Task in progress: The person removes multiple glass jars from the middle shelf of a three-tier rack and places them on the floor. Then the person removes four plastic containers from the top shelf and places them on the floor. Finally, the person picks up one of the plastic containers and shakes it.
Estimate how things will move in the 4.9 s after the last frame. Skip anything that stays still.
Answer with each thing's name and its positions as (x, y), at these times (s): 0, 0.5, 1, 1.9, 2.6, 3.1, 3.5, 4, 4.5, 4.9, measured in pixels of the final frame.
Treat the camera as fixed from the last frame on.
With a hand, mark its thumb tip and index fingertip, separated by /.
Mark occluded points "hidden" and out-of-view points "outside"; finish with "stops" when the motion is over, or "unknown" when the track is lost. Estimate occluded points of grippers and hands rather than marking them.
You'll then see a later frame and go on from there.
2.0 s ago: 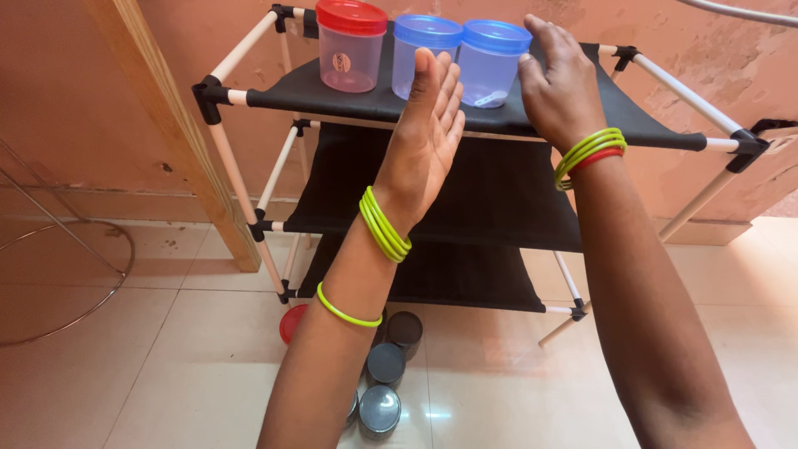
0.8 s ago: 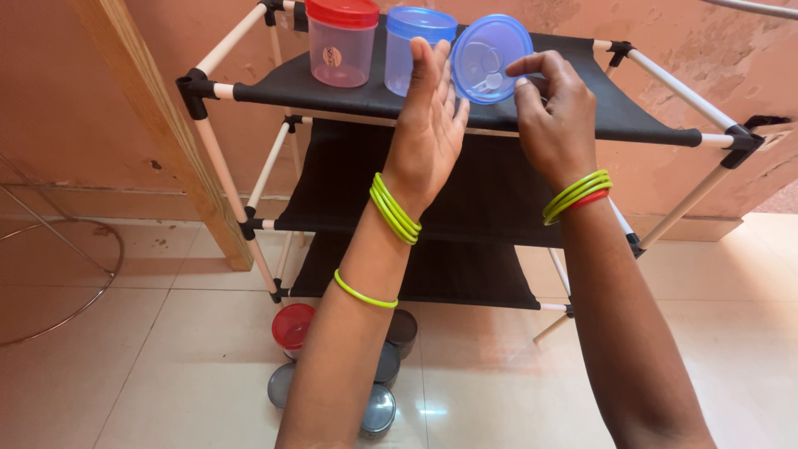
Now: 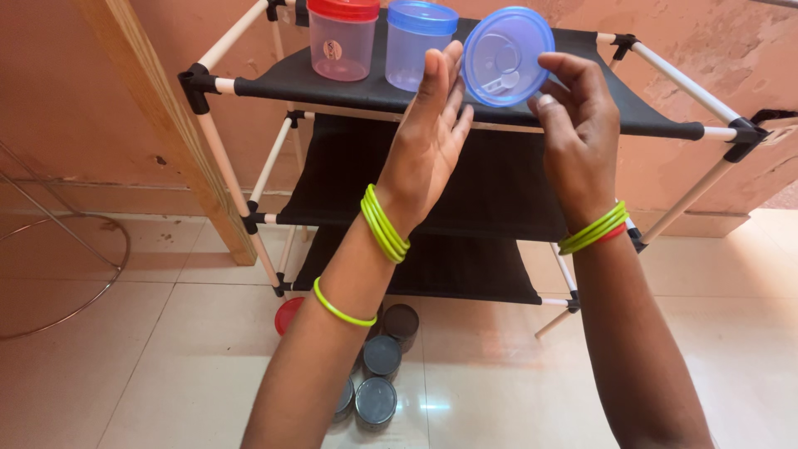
clear plastic container with blue lid: (507, 59) (518, 63) (516, 61) (444, 110) (383, 251) (407, 334) (429, 356) (420, 368) stops
left hand: (417, 71)/(454, 49) (436, 88)/(467, 42) (448, 94)/(466, 46) (432, 107)/(415, 74) (390, 194)/(359, 216) (417, 292)/(396, 307) (426, 342)/(413, 343) (426, 343)/(413, 340) (428, 340)/(416, 338) (436, 336)/(422, 331)
right hand: (545, 97)/(543, 62) (552, 121)/(551, 84) (551, 124)/(555, 81) (530, 164)/(510, 117) (449, 236)/(427, 211) (437, 315)/(429, 312) (448, 346)/(444, 343) (438, 360)/(436, 353) (437, 361)/(435, 351) (432, 346)/(428, 332)

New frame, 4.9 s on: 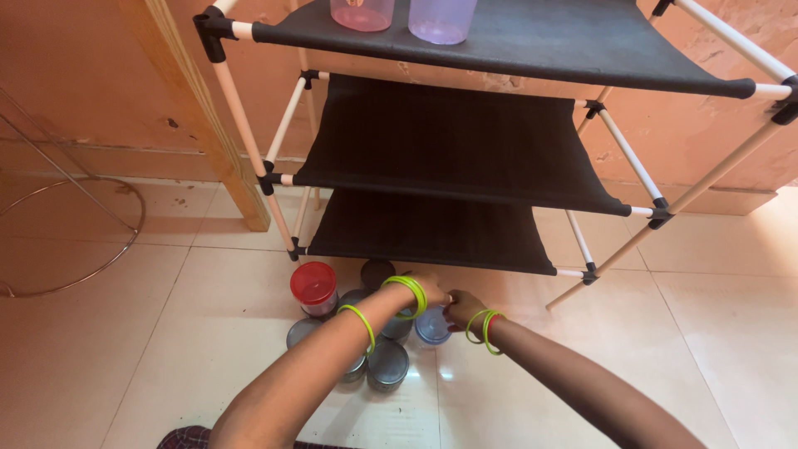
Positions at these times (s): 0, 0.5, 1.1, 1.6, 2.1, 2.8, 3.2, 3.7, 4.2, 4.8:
clear plastic container with blue lid: (440, 15) (440, 15) (440, 15) (440, 15) (440, 15) (440, 15) (440, 15) outside outside outside
left hand: (449, 302)/(434, 297) (452, 244)/(439, 254) (482, 160)/(485, 153) (491, 118)/(510, 74) (479, 50)/outside outside outside outside outside outside
right hand: (443, 313)/(439, 299) (448, 263)/(438, 256) (508, 184)/(477, 155) (538, 126)/(508, 78) (575, 77)/(556, 4) outside outside outside outside outside

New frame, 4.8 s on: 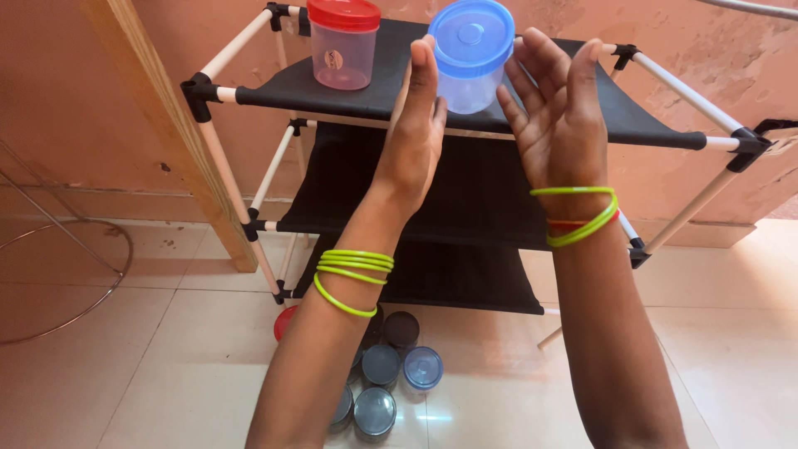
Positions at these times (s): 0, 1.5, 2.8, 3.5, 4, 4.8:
clear plastic container with blue lid: (470, 55) (500, 81) (420, 268) (424, 384) (421, 412) (412, 411)
left hand: (407, 63)/(427, 35) (438, 119)/(443, 54) (431, 223)/(408, 231) (429, 355)/(408, 366) (419, 371)/(400, 379) (410, 369)/(395, 376)
right hand: (602, 51)/(529, 34) (680, 101)/(582, 68) (478, 237)/(451, 246) (447, 368)/(446, 365) (441, 404)/(441, 395) (432, 400)/(433, 389)

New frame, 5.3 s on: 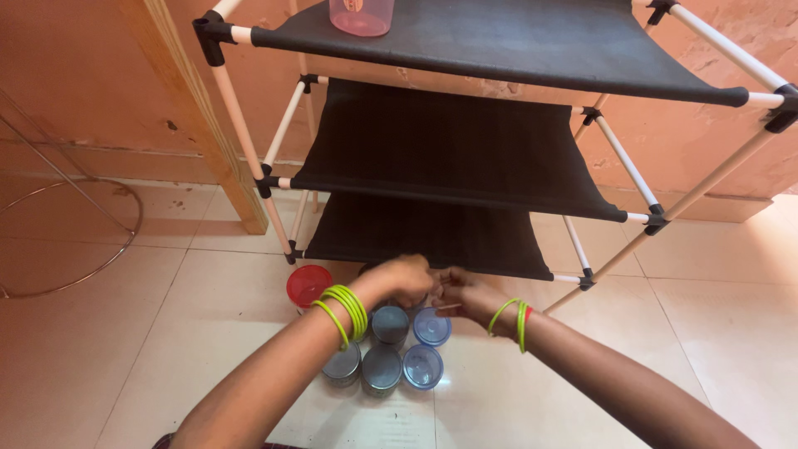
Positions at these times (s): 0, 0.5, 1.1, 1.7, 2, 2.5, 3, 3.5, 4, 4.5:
red-lidded plastic container with sticker: (362, 12) (362, 12) (362, 12) (362, 12) (362, 12) outside outside outside outside outside
left hand: (436, 289)/(419, 296) (461, 206)/(453, 205) (467, 82)/(476, 46) outside outside outside outside outside (462, 34)/outside (476, 39)/outside
right hand: (439, 292)/(433, 285) (479, 219)/(458, 194) (516, 111)/(492, 47) (521, 63)/(482, 16) (551, 27)/outside (562, 17)/outside (577, 11)/outside (576, 7)/outside outside outside

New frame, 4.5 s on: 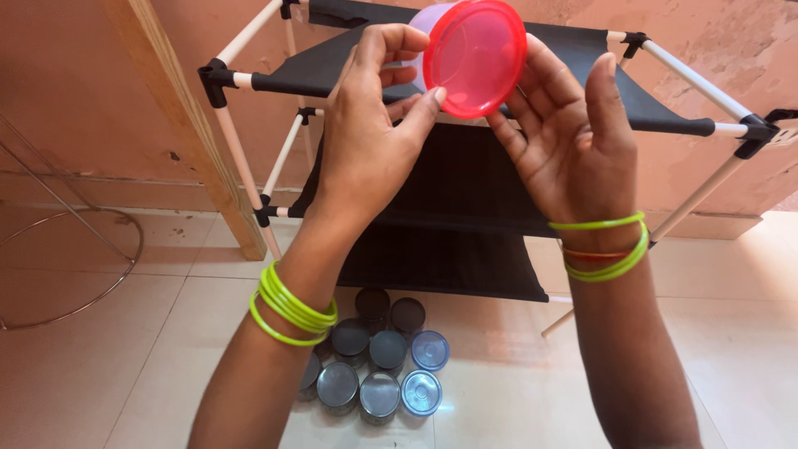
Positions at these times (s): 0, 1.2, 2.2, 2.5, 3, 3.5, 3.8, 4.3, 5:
red-lidded plastic container with sticker: (466, 57) (462, 237) (469, 369) (467, 380) (458, 377) (459, 380) (458, 376) (456, 386) (473, 375)
left hand: (443, 94)/(420, 42) (454, 226)/(433, 208) (436, 341)/(428, 326) (431, 344)/(422, 326) (412, 367)/(414, 353) (440, 413)/(437, 355) (430, 398)/(434, 359) (432, 416)/(432, 361) (442, 419)/(431, 358)
right hand: (618, 57)/(519, 36) (500, 232)/(484, 216) (484, 359)/(480, 351) (482, 371)/(478, 362) (475, 369)/(471, 362) (471, 375)/(475, 358) (457, 385)/(455, 343) (461, 411)/(440, 354) (476, 395)/(473, 346)

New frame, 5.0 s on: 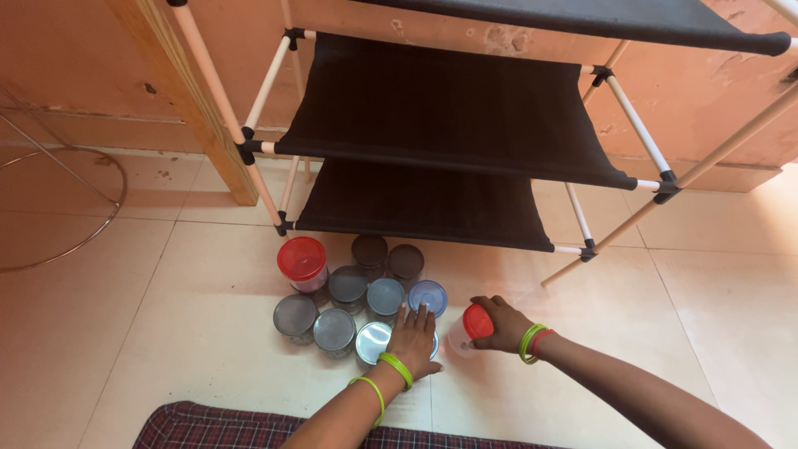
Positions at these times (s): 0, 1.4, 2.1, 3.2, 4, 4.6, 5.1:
red-lidded plastic container with sticker: (473, 328) (454, 330) stops
clear plastic container with red lid: (303, 264) (303, 264) (328, 257) (426, 280) (427, 288) (427, 278) (427, 280)
left hand: (439, 370)/(430, 310) (348, 277)/(310, 236) (346, 276)/(308, 228) (418, 308)/(420, 248) (414, 310)/(416, 259) (412, 305)/(415, 254) (414, 302)/(416, 251)
right hand: (475, 348)/(473, 299) (453, 332)/(456, 293) (444, 294)/(446, 260) (427, 286)/(436, 266) (434, 320)/(425, 261) (427, 303)/(434, 252) (434, 315)/(427, 248)

